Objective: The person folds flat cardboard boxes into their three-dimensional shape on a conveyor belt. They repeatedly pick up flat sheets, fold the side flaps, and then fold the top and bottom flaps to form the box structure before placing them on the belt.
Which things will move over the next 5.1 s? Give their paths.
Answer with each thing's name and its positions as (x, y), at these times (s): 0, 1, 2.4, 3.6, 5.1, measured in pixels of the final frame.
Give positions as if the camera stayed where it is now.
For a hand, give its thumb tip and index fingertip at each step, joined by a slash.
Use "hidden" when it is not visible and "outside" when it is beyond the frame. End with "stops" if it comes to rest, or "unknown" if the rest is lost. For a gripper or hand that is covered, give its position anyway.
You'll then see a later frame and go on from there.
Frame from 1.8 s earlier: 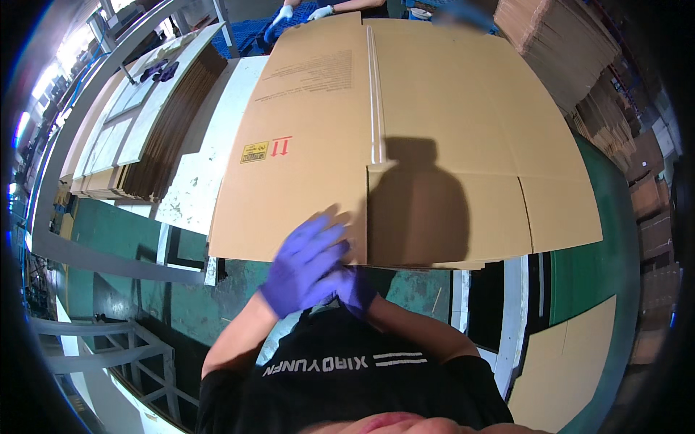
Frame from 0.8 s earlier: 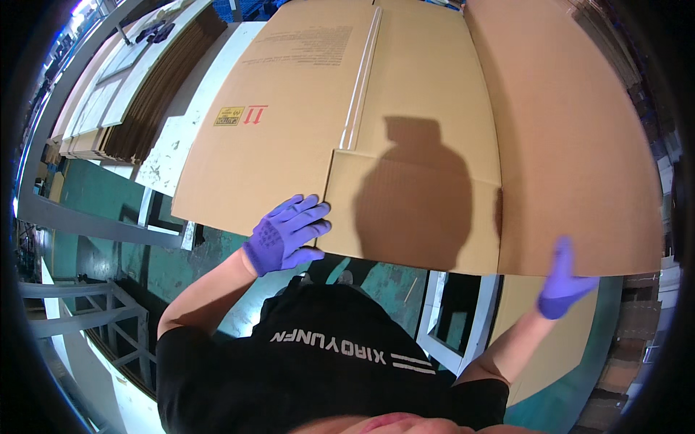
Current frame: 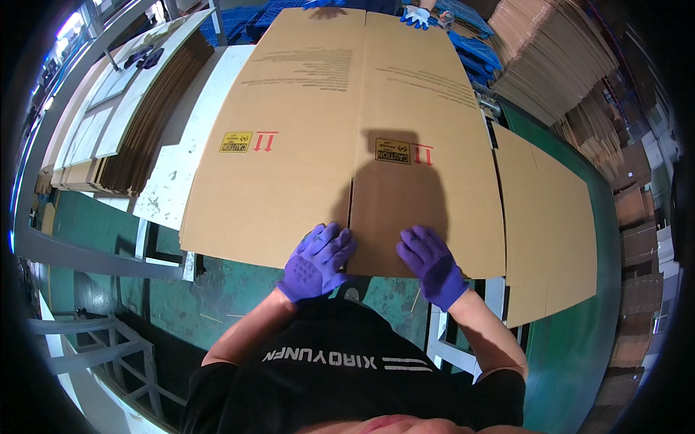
printed cardboard box blank: (353, 146) (375, 154) (374, 132) hidden hidden
printed cardboard box blank: (543, 222) (543, 222) (516, 186) (373, 146) (352, 158)
left hand: (356, 276)/(350, 243) (346, 272)/(342, 233) (296, 279)/(299, 235) (326, 298)/(324, 285) (349, 275)/(346, 244)
right hand: (413, 272)/(398, 247) (400, 273)/(403, 248) (533, 258)/(530, 254) (341, 260)/(328, 264) (427, 267)/(416, 254)

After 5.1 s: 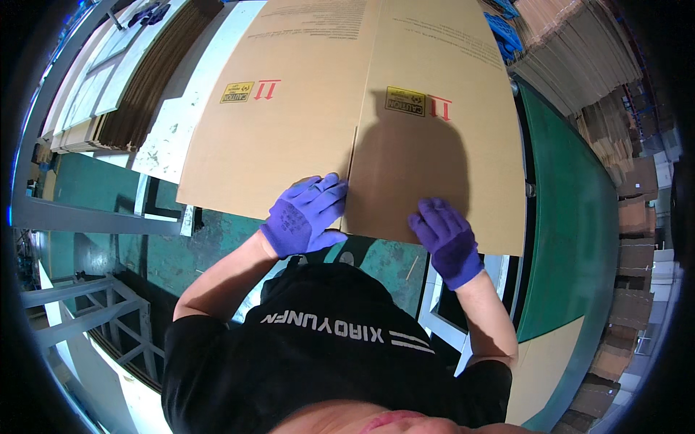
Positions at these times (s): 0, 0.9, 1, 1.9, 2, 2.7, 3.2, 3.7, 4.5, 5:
printed cardboard box blank: (358, 114) (361, 101) (368, 103) (369, 90) (377, 86) (360, 93) (360, 93) hidden hidden hidden
printed cardboard box blank: (543, 369) (543, 369) (543, 369) (540, 227) (549, 228) (530, 191) (560, 156) (419, 113) (409, 105) (419, 123)
left hand: (345, 234)/(345, 201) (341, 232)/(349, 196) (342, 232)/(348, 197) (288, 223)/(303, 183) (283, 224)/(299, 183) (285, 226)/(300, 187) (308, 227)/(318, 189) (340, 222)/(346, 197) (358, 238)/(366, 215) (344, 239)/(343, 217)
right hand: (427, 234)/(417, 218) (425, 243)/(413, 227) (427, 244)/(412, 225) (499, 321)/(507, 315) (498, 303)/(507, 293) (518, 274)/(512, 273) (568, 238)/(563, 228) (390, 221)/(374, 207) (386, 278)/(369, 272) (593, 237)/(596, 236)

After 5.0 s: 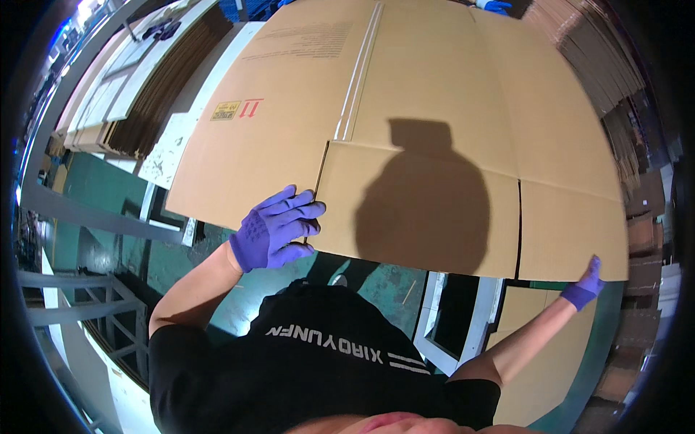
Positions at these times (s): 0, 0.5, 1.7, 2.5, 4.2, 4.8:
printed cardboard box blank: (396, 141) (339, 135) (339, 91) (335, 85) (335, 119) hidden
left hand: (311, 253)/(312, 231) (317, 251)/(317, 229) (185, 159)/(188, 143) unknown
right hand: (592, 256)/(597, 255) (399, 253)/(384, 235) (342, 173)/(358, 158) (351, 177)/(376, 177) (357, 207)/(364, 181) (421, 170)/(423, 156)

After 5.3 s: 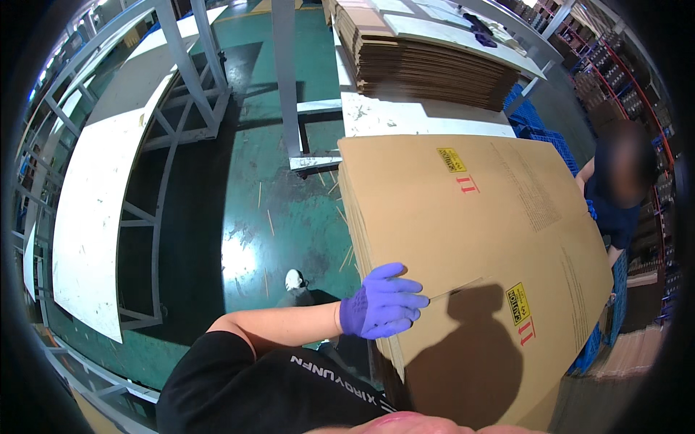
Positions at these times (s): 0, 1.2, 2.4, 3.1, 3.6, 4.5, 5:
stack of folded cardboard boxes: (472, 260) (439, 172) (398, 102) (405, 101) (392, 98) (370, 74) (452, 143)
left hand: (409, 322)/(411, 318) (350, 72)/(352, 76) (343, 25)/(350, 28) (346, 36)/(353, 38) (345, 39)/(351, 39) (344, 36)/(348, 39) (341, 18)/(347, 17)
right hand: (446, 336)/(454, 327) (396, 247)/(399, 250) (404, 146)/(396, 145) (383, 22)/(387, 10) (404, 27)/(412, 30) outside (427, 40)/(439, 23)

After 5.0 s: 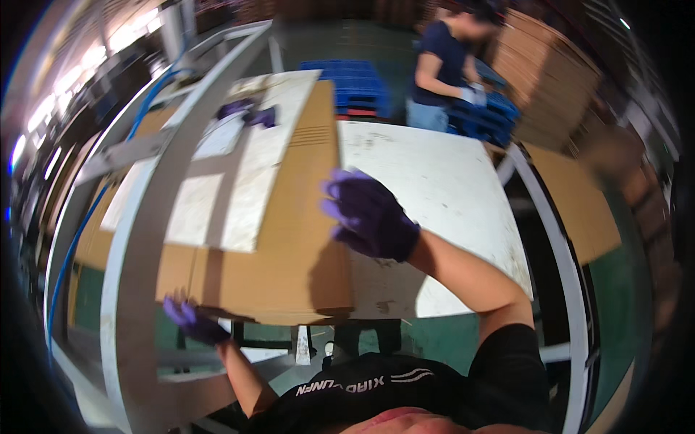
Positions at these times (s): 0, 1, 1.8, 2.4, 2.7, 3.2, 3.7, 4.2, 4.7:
printed cardboard box blank: (576, 201) (576, 201) (535, 208) (481, 228) (459, 246) (457, 247) (467, 256) (443, 266) (448, 260)
left hand: (180, 305)/(173, 294) (507, 286)/(511, 274) (480, 325)/(474, 314) (476, 298)/(469, 280) (476, 303)/(473, 282) (471, 297)/(471, 287) (474, 297)/(472, 285) (476, 297)/(474, 285) (478, 292)/(474, 278)
right hand: (337, 231)/(325, 204) (516, 361)/(521, 356) (553, 265)/(548, 262) (477, 322)/(469, 322) (495, 277)/(498, 263) (536, 264)/(547, 261) (554, 264)/(559, 257) (489, 288)/(483, 280) (485, 293)/(479, 288)

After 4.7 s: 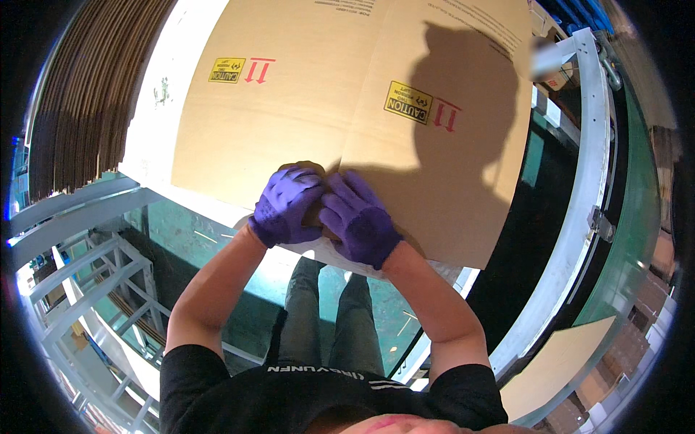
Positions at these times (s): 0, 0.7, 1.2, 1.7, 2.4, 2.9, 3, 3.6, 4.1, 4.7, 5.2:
printed cardboard box blank: (353, 125) (406, 134) (403, 139) (188, 107) (312, 89) (331, 91) (337, 91) (319, 89) (328, 96) (295, 104) (277, 136)
left hand: (322, 223)/(326, 190) (319, 211)/(320, 174) (314, 196)/(318, 174) (346, 227)/(356, 209) (392, 228)/(398, 216) (396, 218)/(407, 216) (402, 221)/(411, 210) (395, 228)/(400, 220) (406, 216)/(410, 216) (357, 236)/(360, 235) (334, 228)/(338, 216)
right hand: (331, 235)/(324, 218) (310, 214)/(311, 203) (326, 253)/(315, 237) (353, 310)/(361, 296) (430, 190)/(453, 183) (442, 203)/(464, 197) (443, 207)/(462, 201) (431, 204)/(455, 199) (435, 208)/(454, 201) (425, 203)/(444, 191) (398, 207)/(415, 190)

